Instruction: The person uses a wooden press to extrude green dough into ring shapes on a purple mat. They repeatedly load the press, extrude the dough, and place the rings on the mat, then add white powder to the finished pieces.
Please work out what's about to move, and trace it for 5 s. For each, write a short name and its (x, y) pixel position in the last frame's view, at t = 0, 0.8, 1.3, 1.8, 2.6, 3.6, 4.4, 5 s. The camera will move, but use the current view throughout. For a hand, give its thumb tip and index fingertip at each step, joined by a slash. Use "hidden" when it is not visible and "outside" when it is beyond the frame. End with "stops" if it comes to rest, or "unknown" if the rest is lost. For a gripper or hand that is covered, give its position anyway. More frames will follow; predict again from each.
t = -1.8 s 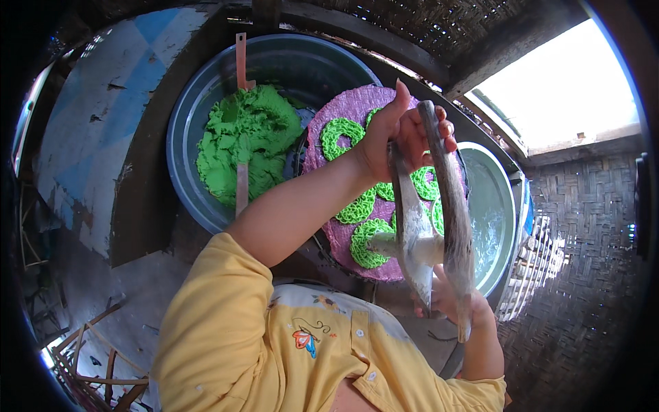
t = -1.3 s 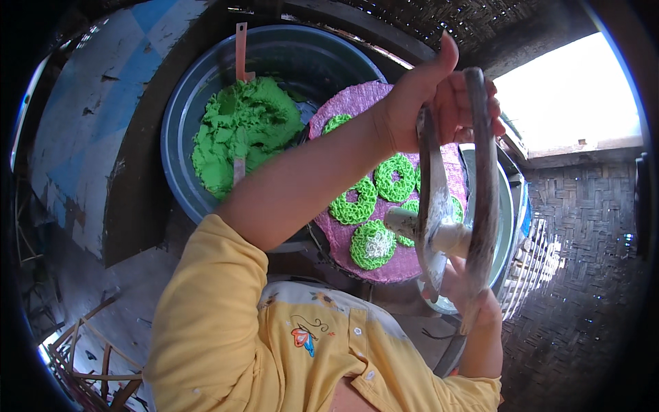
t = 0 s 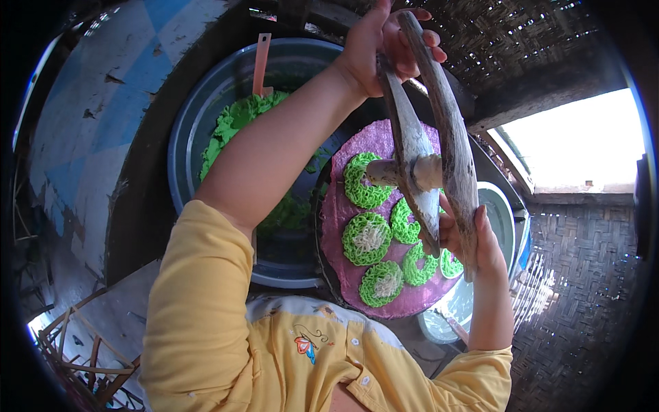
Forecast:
wooden press half with metal barrel: (412, 171) (467, 167) (446, 167) (482, 164) (483, 168) (467, 212) (468, 215) (453, 272)
wooden press half with white plunger: (457, 165) (516, 165) (480, 164) (512, 168) (508, 170) (492, 209) (486, 216) (473, 265)
left hand: outside/(425, 16) outside/(516, 18) (412, 17)/(460, 41) (480, 12)/(519, 49) (480, 21)/(523, 60) (466, 50)/(516, 95) (471, 84)/(511, 118) (478, 130)/(510, 172)
right hand: (482, 211)/(437, 202) (527, 202)/(464, 192) (500, 191)/(461, 197) (523, 200)/(486, 194) (515, 209)/(488, 206) (496, 253)/(465, 259) (496, 250)/(473, 262) (481, 299)/(449, 311)

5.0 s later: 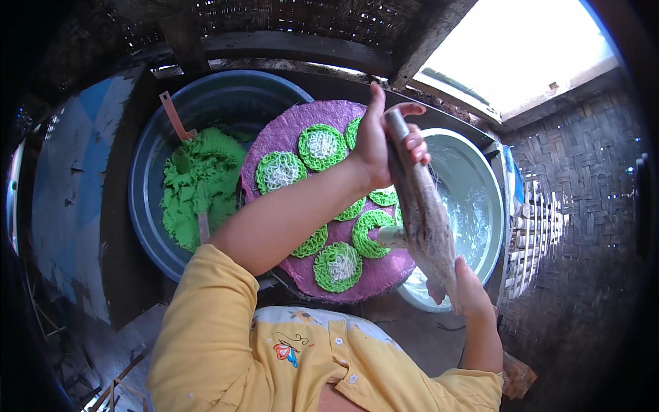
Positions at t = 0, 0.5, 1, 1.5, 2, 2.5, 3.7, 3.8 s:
wooden press half with metal barrel: (408, 233) (402, 234) (417, 226) (430, 217) (440, 227) (442, 380) outside outside
wooden press half with white plunger: (428, 218) (422, 221) (441, 221) (453, 216) (470, 228) outside (354, 347) (326, 337)
brown spatula coated in white dough: (458, 287) (458, 287) (458, 287) (458, 287) (458, 287) hidden (472, 281) (468, 279)
left hand: (368, 80)/(426, 104) (356, 88)/(408, 114) (408, 183)/(388, 221) (390, 224)/(368, 211) (399, 245)/(419, 206) (435, 355)/(450, 334) outside/(253, 401) (237, 408)/(208, 389)
right hand: (461, 252)/(433, 275) (452, 257)/(435, 284) (467, 262)/(437, 276) (473, 259)/(436, 265) (480, 286)/(433, 292) unknown

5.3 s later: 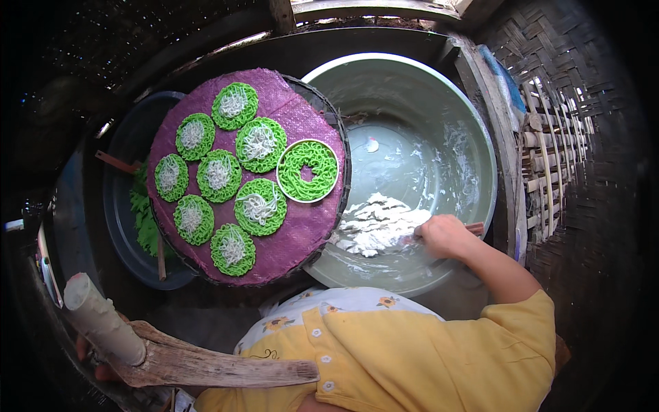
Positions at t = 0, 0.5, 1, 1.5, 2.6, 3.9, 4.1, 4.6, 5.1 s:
wooden press half with metal barrel: (62, 330) (88, 384) (223, 338) (192, 293) (152, 266) (163, 241) (111, 288) (105, 358) (199, 253)
wooden press half with white plunger: (149, 355) (156, 343) (173, 289) (212, 332) (202, 296) (249, 280) (213, 315) (277, 361) (309, 315)
brown spatula coated in white dough: (420, 233) (438, 239) (318, 399) hidden outside (397, 284) (451, 225) (470, 270) (470, 270)
left hand: (92, 369)/(80, 350) (123, 389)/(101, 362) (231, 342)/(212, 308) (196, 293)/(149, 254) (167, 268)/(141, 233) (168, 245)/(152, 199) (154, 292)/(116, 254) (164, 394)/(101, 342) (238, 279)/(230, 218)
right hand: (432, 244)/(427, 239) (452, 246)/(445, 227) (381, 319)/(361, 302) (212, 411)/outside outside (436, 281)/(450, 267) (463, 221)/(467, 216) (432, 276)/(279, 304) (316, 360)/(306, 219)

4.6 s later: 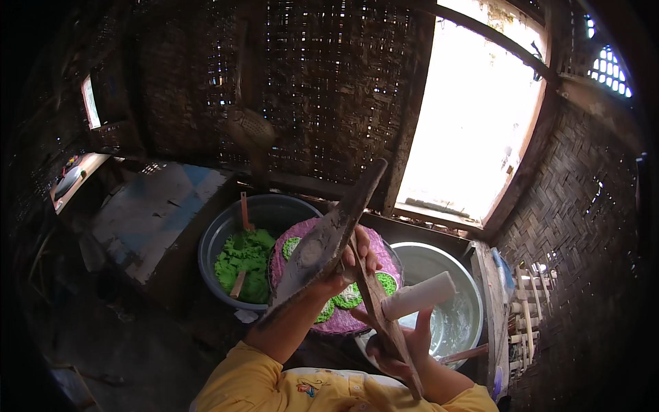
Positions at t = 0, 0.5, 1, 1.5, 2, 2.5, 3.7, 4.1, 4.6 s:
wooden press half with metal barrel: (314, 252) (333, 279) (344, 281) (388, 282) (402, 271) (396, 271) (197, 341) (214, 350) (237, 353)
wooden press half with white plunger: (381, 311) (417, 271) (370, 277) (430, 263) (425, 257) (416, 259) (184, 327) (205, 338) (258, 359)
thin white ring mold: (384, 284) (384, 284) (384, 284) (384, 284) (384, 284) (384, 284) (385, 295) (387, 287) (380, 318)
left hand: (339, 283)/(352, 241) (351, 297)/(362, 271) (363, 310)/(372, 276) (361, 209)/(393, 170) (366, 193)/(385, 200) (358, 202)/(373, 209) (211, 325)/(204, 313) (213, 352)/(208, 340) (229, 350)/(226, 346)
right hand: (442, 306)/(367, 315) (402, 308)/(426, 245) (364, 332)/(379, 288) (460, 309)/(409, 325) (450, 280)/(427, 293) (442, 284)/(427, 297) (402, 289)/(408, 290) (405, 282)/(408, 284) (393, 310)/(396, 315)

